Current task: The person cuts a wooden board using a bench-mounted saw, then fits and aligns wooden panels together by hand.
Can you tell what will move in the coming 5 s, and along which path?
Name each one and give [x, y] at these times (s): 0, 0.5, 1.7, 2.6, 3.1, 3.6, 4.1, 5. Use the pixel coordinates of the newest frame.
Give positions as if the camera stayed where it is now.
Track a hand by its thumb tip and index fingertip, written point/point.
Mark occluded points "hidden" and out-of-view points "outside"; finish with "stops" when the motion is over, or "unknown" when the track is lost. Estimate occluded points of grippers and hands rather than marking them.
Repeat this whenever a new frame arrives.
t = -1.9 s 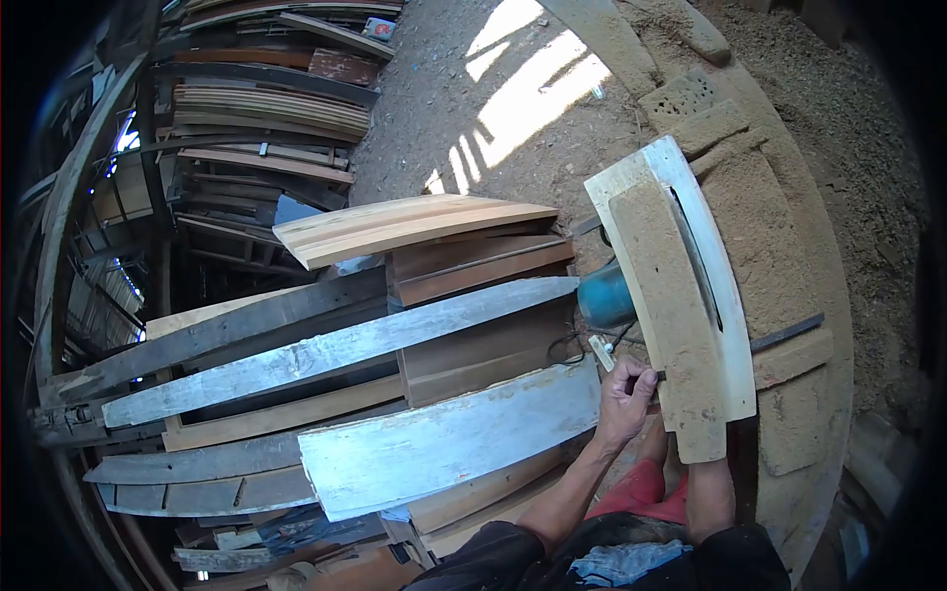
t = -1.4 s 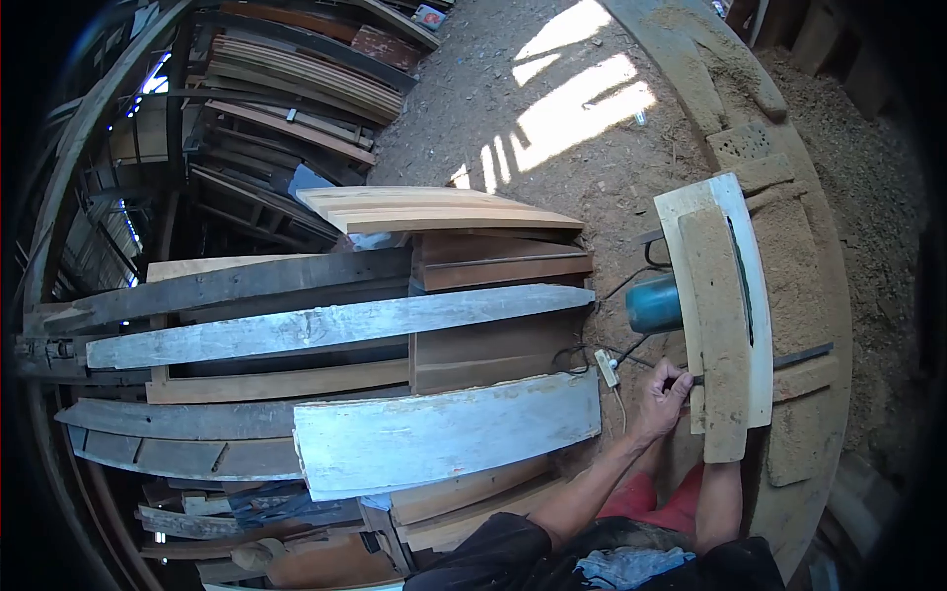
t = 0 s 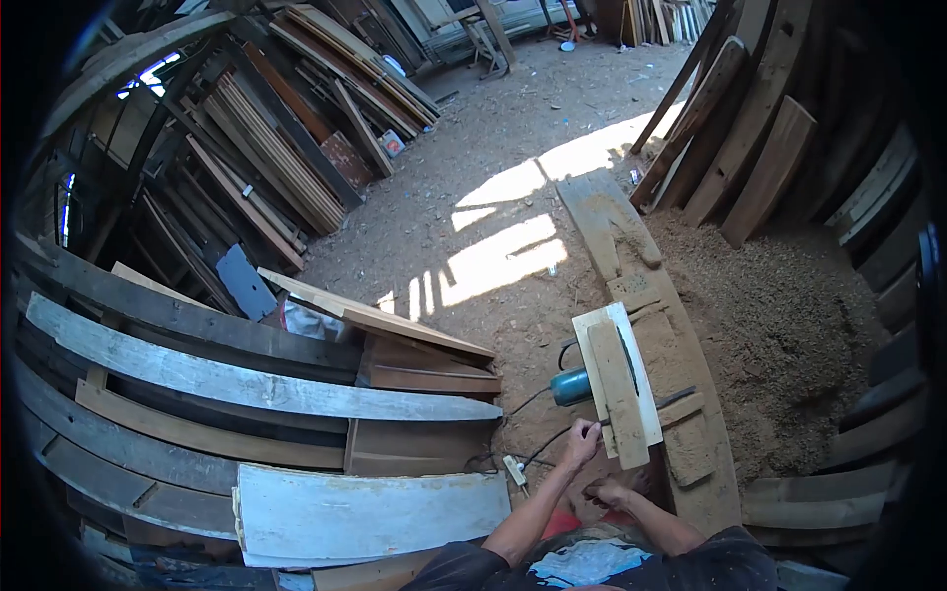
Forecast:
large glued wooden panel: [377, 315] [377, 315] [363, 317] [376, 287] [404, 261] [418, 248] [418, 243] [371, 297]
left hand: [600, 424]/[596, 429] [470, 497]/[467, 499] [336, 300]/[333, 293] [365, 238]/[350, 249] [428, 241]/[417, 242] [450, 236]/[429, 238] [425, 194]/[419, 207] [360, 235]/[362, 242]
right hand: [585, 491]/[581, 494] [538, 453]/[544, 454] [476, 353]/[481, 355] [372, 236]/[378, 233] [402, 208]/[405, 205] [426, 193]/[431, 194] [427, 186]/[434, 191] [403, 268]/[391, 268]

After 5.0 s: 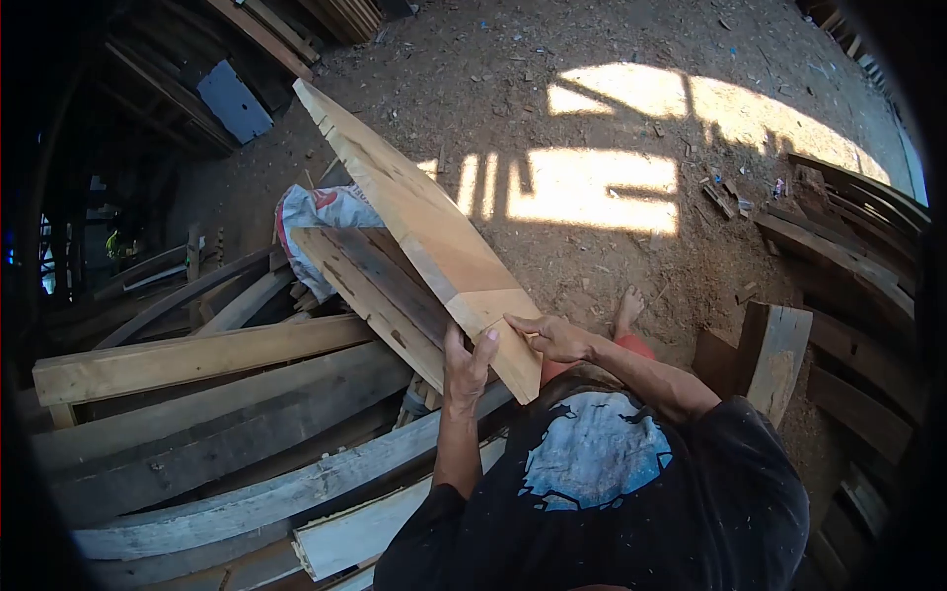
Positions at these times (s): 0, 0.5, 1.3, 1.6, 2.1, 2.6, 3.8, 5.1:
large glued wooden panel: [426, 236] [407, 261] [395, 273] [397, 272] [361, 265] [352, 254] [369, 268] [363, 271]
left hand: [493, 331]/[479, 302] [462, 368]/[437, 354] [426, 365]/[413, 370] [423, 367]/[411, 374] [434, 366]/[437, 366] [490, 352]/[457, 330] [538, 373]/[504, 339] [441, 343]/[427, 331]
right hand: [534, 339]/[508, 315] [494, 353]/[478, 339] [455, 418]/[453, 372] [439, 424]/[449, 378] [458, 399]/[458, 357] [427, 361]/[446, 333] [478, 411]/[463, 344] [466, 384]/[475, 341]

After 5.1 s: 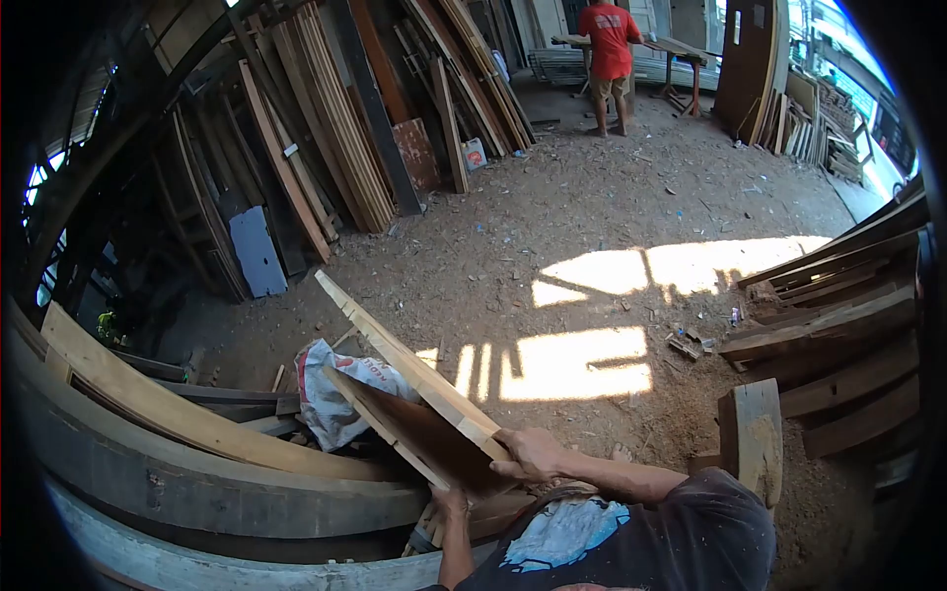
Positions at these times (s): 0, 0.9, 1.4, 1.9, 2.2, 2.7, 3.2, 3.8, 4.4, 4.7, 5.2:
large glued wooden panel: [419, 377] [448, 375] [443, 363] [434, 356] [440, 354] [439, 355] [441, 365] [437, 368] [444, 380] [443, 384] [438, 389]
smaller wooden panel with glue streaks: [414, 431] [420, 425] [419, 422] [406, 421] [408, 418] [409, 427] [409, 432] [395, 428] [410, 436] [408, 438] [404, 442]
left hand: [457, 472]/[441, 467] [479, 486]/[463, 478] [470, 497]/[452, 489] [450, 488]/[418, 471] [457, 491]/[423, 475] [480, 502]/[478, 499] [484, 506]/[484, 507] [455, 484]/[428, 482] [476, 503]/[470, 504] [480, 503]/[472, 497] [462, 502]/[454, 489]
right hand: [495, 466]/[500, 437] [528, 430]/[529, 405] [526, 434]/[526, 409] [525, 432]/[523, 405] [530, 426]/[529, 401] [530, 428]/[528, 402] [530, 427]/[526, 404] [530, 429]/[522, 405] [524, 436]/[514, 406] [518, 433]/[506, 402] [516, 441]/[507, 411]

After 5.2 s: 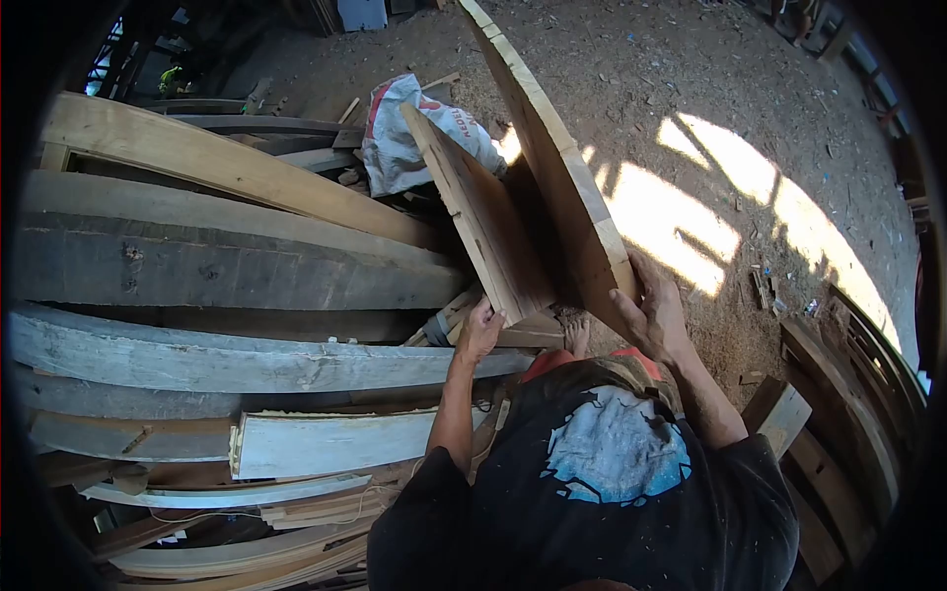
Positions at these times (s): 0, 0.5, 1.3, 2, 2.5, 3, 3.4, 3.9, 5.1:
large glued wooden panel: [555, 177] [547, 174] [547, 167] [568, 163] [578, 157] [561, 151] [553, 140] [547, 142] [576, 158]
smaller wooden panel with glue streaks: [476, 222] [477, 222] [498, 202] [522, 199] [520, 196] [506, 187] [506, 177] [517, 184] [510, 194]
left hand: [503, 314]/[502, 294] [510, 308]/[500, 277] [597, 247]/[551, 224] [619, 255]/[598, 235] [613, 307]/[612, 300] [585, 248]/[588, 246] [550, 196]/[564, 196] [543, 207]/[551, 208] [487, 252]/[466, 216]
right hand: [618, 294]/[625, 250] [608, 298]/[617, 252] [633, 288]/[637, 265] [666, 282]/[672, 262] [683, 276]/[687, 256] [659, 283]/[667, 263] [643, 292]/[651, 269] [632, 293]/[645, 261] [639, 305]/[644, 254]

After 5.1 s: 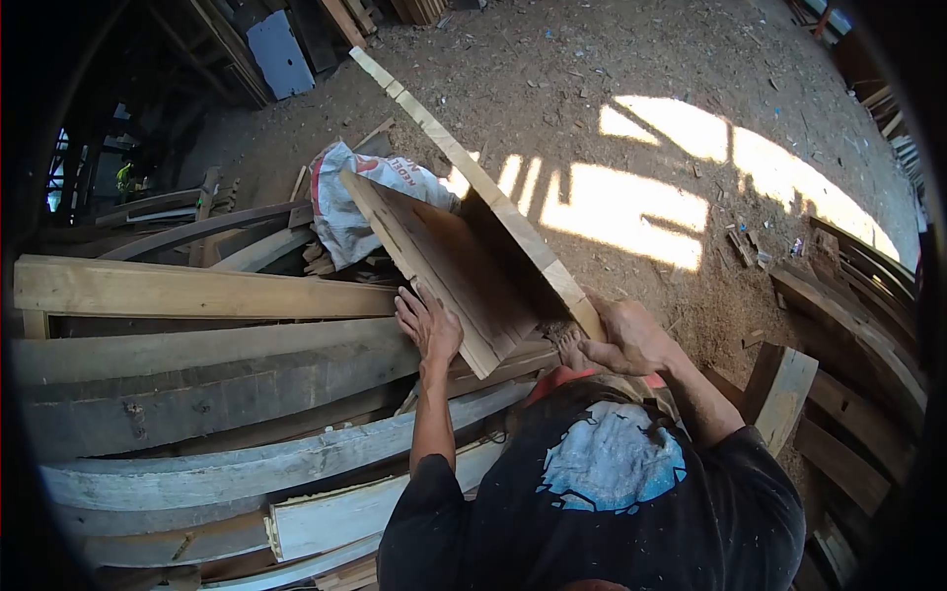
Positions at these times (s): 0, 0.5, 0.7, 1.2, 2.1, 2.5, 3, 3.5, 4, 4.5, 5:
large glued wooden panel: [496, 214] [558, 165] [568, 156] [566, 154] [615, 164] [646, 219] [636, 239] [626, 220] [591, 173] [520, 194] [471, 252]
smaller wooden panel with glue streaks: [444, 266] [457, 257] [456, 260] [451, 259] [452, 261] [447, 270] [435, 277] [431, 277] [444, 268] [430, 275] [421, 292]
left hand: [447, 313]/[418, 285] [453, 309]/[446, 287] [454, 294]/[446, 276] [467, 302]/[460, 284] [508, 325]/[501, 308] [519, 323]/[514, 308] [516, 309]/[511, 297] [504, 307]/[498, 293] [436, 272]/[425, 252] [432, 279]/[394, 259] [440, 316]/[402, 300]
right hand: [593, 346]/[589, 290] [669, 289]/[653, 238] [677, 283]/[660, 233] [675, 286]/[662, 239] [704, 245]/[692, 214] [746, 259]/[745, 243] [754, 269]/[760, 259] [744, 267]/[745, 251] [698, 269]/[684, 231] [600, 337]/[585, 277] [542, 386]/[532, 321]

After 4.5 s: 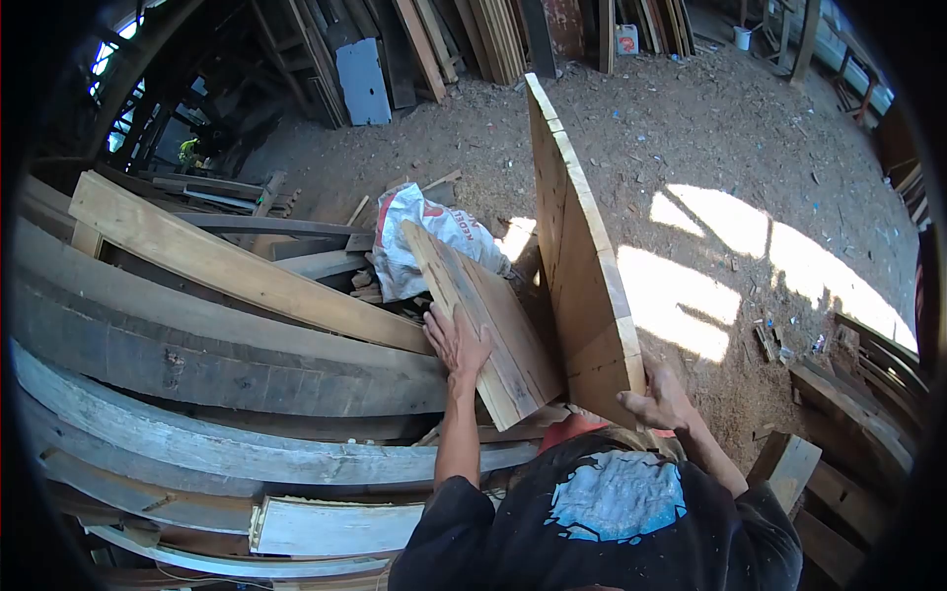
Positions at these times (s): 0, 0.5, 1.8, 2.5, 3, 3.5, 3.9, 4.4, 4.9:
large glued wooden panel: [580, 266] [538, 296] [525, 305] [475, 316] [455, 331] [471, 342] [495, 355] [495, 355] [584, 470]
smaller wooden panel with glue streaks: [485, 322] [474, 334] [440, 348] [440, 348] [440, 348] hidden hidden hidden hidden
left hand: [483, 327]/[453, 303] [482, 363]/[450, 341] [563, 346]/[522, 307] [520, 380]/[474, 345] [490, 412]/[462, 374] [434, 311]/[392, 289] [440, 334]/[414, 294] [442, 345]/[414, 306] [620, 356]/[646, 283]
right hand: [627, 397]/[621, 345] [569, 433]/[571, 376] [539, 456]/[546, 407] [522, 476]/[530, 418] [504, 451]/[508, 435] [497, 461]/[509, 412] [490, 495]/[497, 430] [605, 442]/[615, 419] [674, 462]/[680, 452]

